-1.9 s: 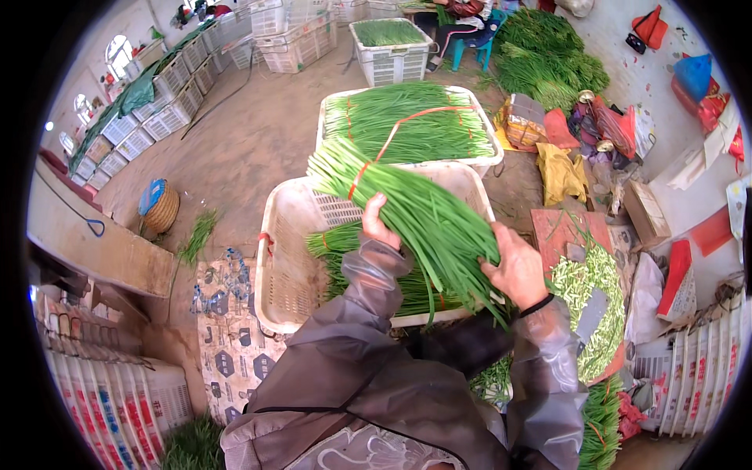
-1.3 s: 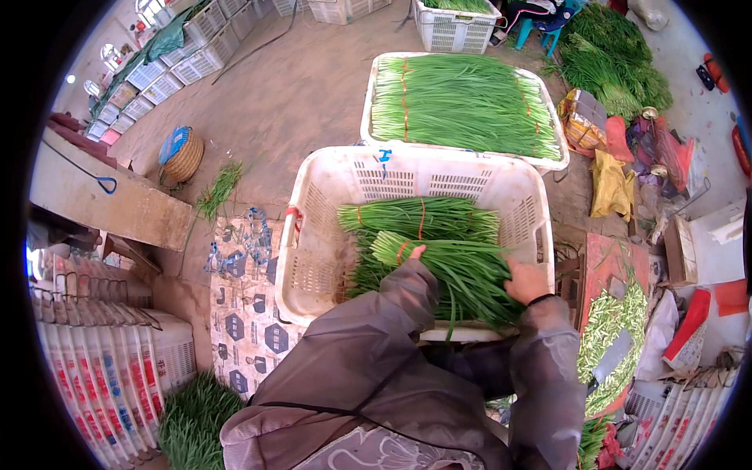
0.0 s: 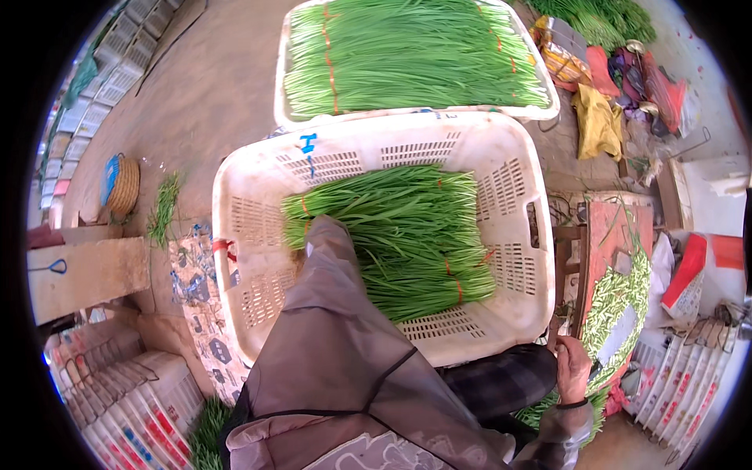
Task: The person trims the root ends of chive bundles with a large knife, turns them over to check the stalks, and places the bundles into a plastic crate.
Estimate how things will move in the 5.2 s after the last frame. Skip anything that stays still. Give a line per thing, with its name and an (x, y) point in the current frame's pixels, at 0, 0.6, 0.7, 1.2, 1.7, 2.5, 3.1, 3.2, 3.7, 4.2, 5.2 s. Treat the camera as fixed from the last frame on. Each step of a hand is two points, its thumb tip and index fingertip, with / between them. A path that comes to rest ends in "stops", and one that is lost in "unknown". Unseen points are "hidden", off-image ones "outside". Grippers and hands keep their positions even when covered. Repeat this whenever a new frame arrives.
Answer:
left hand: (323, 188)/(326, 195) (336, 215)/(323, 221) (340, 219)/(326, 224) (385, 232)/(377, 223) (390, 224)/(384, 218) (518, 194)/(523, 173) (333, 236)/(323, 208) (352, 235)/(345, 199) (365, 212)/(367, 188) (364, 195)/(370, 160) (550, 321)/(559, 309)
right hand: (563, 347)/(562, 340) (562, 356)/(559, 348) (562, 356)/(558, 348) (561, 355)/(557, 347) (561, 355)/(556, 347) (564, 354)/(558, 347) (561, 357)/(551, 350) (559, 358)/(549, 352) (550, 385)/(554, 375) (462, 449)/(462, 446) (550, 438)/(548, 454)

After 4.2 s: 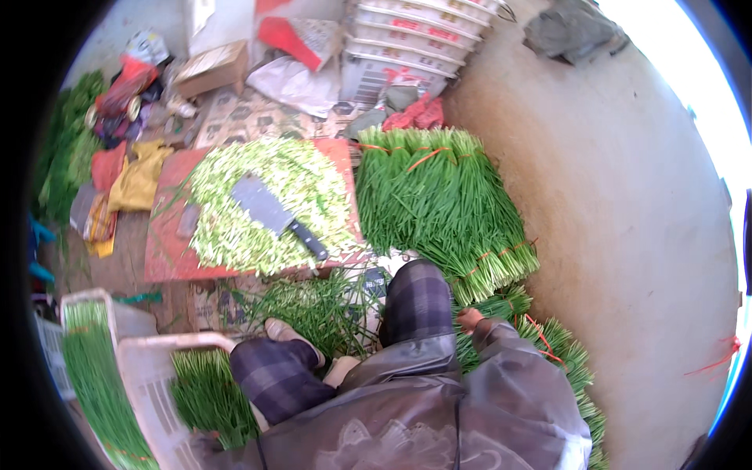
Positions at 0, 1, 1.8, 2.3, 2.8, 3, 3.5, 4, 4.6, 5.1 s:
chive bundle tied with orange string: (472, 186) (472, 186) (471, 179) (312, 220) (179, 200) (176, 241) (208, 253) (208, 261) stops
large cleaver with black handle: (274, 213) (274, 213) (274, 213) (275, 209) (276, 205) (285, 198) (322, 181) (299, 201) (286, 191) (274, 197)
left hand: (212, 424)/(188, 416) (238, 319)/(229, 306) (303, 215)/(293, 188) (295, 191)/(297, 151) (199, 211)/(167, 154) (223, 234)/(207, 191) (275, 248)/(249, 204) (280, 231)/(259, 205) (273, 221)/(263, 214) (272, 224)/(259, 215)
right hand: (459, 320)/(457, 317) (462, 201)/(487, 195) (500, 201)/(502, 186) (385, 280)/(367, 241) (302, 241)/(304, 222) (314, 232)/(314, 221) (347, 234)/(350, 222) (328, 245)/(337, 241) (313, 224)/(325, 223) (294, 215)/(306, 220)

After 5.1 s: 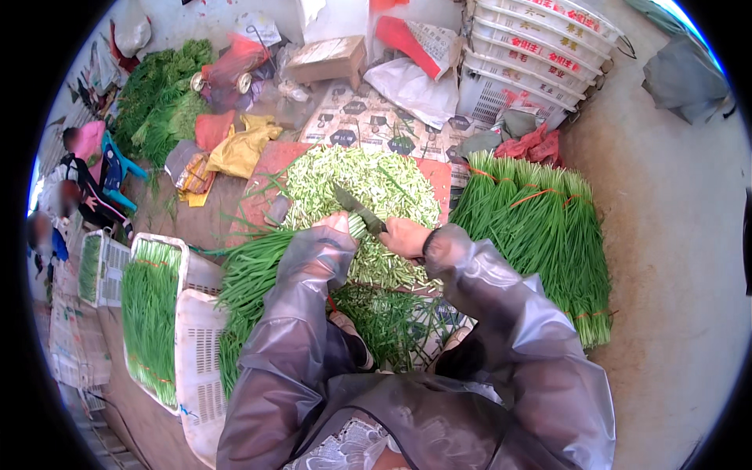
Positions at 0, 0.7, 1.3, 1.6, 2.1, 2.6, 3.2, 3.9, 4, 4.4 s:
chive bundle tied with orange string: (288, 249) (286, 246) (285, 240) (289, 240) (279, 238) (270, 261) (351, 331) (261, 300) (266, 289) (261, 277)
large cleaver with black handle: (361, 211) (355, 205) (380, 196) (373, 206) (346, 203) hidden hidden hidden hidden hidden
left hand: (355, 234)/(345, 222) (358, 246)/(345, 211) (316, 249)/(312, 213) (328, 261)/(312, 209) (307, 247)/(288, 211) (296, 264)/(245, 216) (365, 342)/(312, 253) (202, 278)/(193, 254) (198, 274)/(193, 253) (206, 272)/(200, 246)
right hand: (378, 232)/(389, 238) (370, 239)/(381, 238) (390, 236)/(402, 236) (384, 234)/(395, 240) (360, 232)/(370, 232) (316, 244)/(319, 173) (314, 350)/(338, 229) (460, 261)/(459, 245) (459, 248)/(459, 227) (367, 362)/(341, 341)

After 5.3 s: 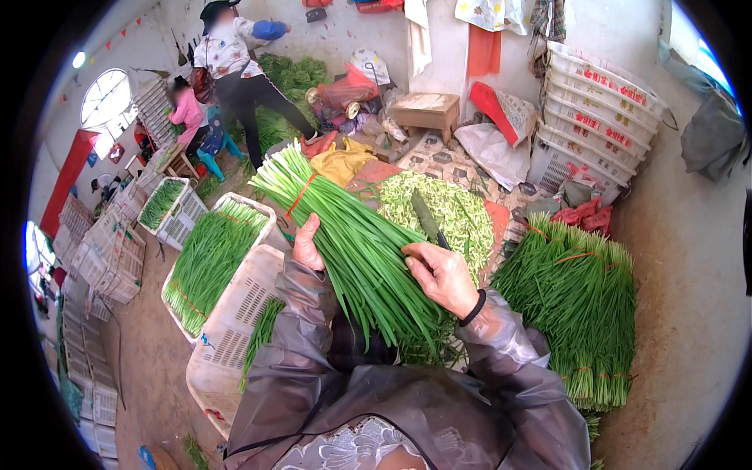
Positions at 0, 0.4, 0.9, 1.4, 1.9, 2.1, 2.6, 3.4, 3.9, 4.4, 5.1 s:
chive bundle tied with orange string: (355, 243) (356, 246) (351, 248) (420, 230) (388, 238) (354, 234) (344, 254) (273, 254) (241, 293) (234, 290) (249, 282)
left hand: (308, 215)/(328, 204) (308, 218)/(329, 207) (318, 233)/(342, 207) (428, 273)/(393, 196) (389, 218)/(380, 191) (336, 205)/(326, 189) (323, 248)/(327, 211) (253, 256)/(260, 232) (201, 299)/(203, 278) (207, 294)/(212, 276) (217, 281)/(224, 259)
right hand: (409, 268)/(405, 251) (409, 278)/(406, 262) (419, 343)/(429, 342) (401, 234)/(438, 172) (401, 274)/(427, 205) (456, 283)/(448, 258) (381, 280)/(353, 217) (322, 286)/(309, 225) (394, 247)/(388, 237) (252, 311)/(247, 308) (271, 296)/(273, 292)

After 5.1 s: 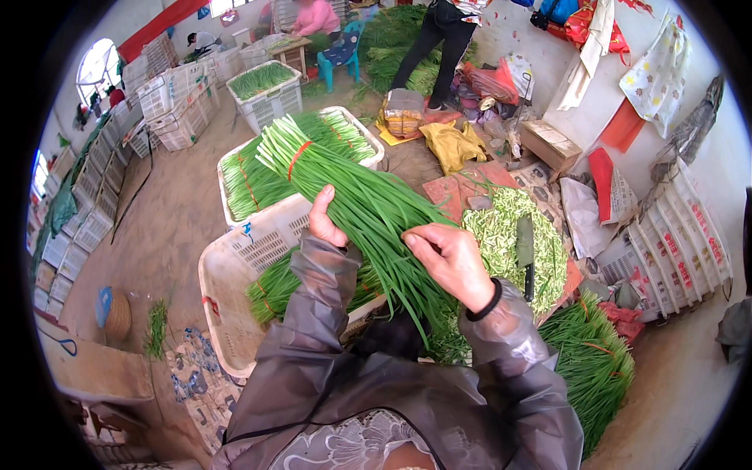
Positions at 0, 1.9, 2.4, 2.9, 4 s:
chive bundle tied with orange string: (362, 209) (392, 192) (423, 226) (301, 199) (324, 303)
left hand: (329, 188)/(346, 170) (386, 189)/(377, 162) (361, 249)/(374, 214) (303, 243)/(306, 201) (309, 317)/(308, 304)
right hand: (409, 243)/(409, 240) (417, 253)/(392, 225) (451, 207)/(434, 201) (298, 219)/(314, 191) (404, 257)/(406, 249)

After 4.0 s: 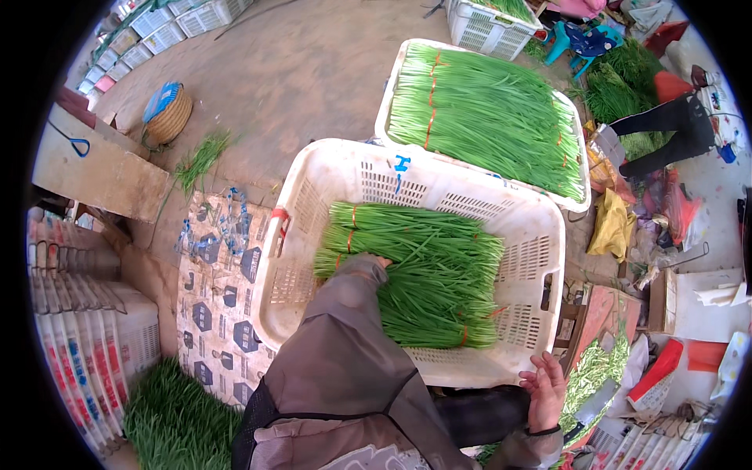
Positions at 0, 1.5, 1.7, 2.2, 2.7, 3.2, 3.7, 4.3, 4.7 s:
chive bundle with long orange string: hidden outside outside outside outside outside (663, 409) (576, 355) (579, 361)
large cleaver with black handle: (590, 411) (590, 411) (590, 411) (590, 411) (590, 411) (590, 411) (593, 397) (586, 460) (580, 452)
left hand: (381, 278)/(388, 261) (419, 231)/(429, 208) (495, 218)/(504, 196) (534, 416)/(551, 403) (539, 393)/(560, 385) outside/(616, 461) (656, 453)/(677, 430) (561, 396)/(595, 383) (558, 413)/(599, 400)
right hand: (542, 371)/(546, 354) outside outside outside outside outside (566, 410)/(572, 414) outside (548, 463)/(546, 467)

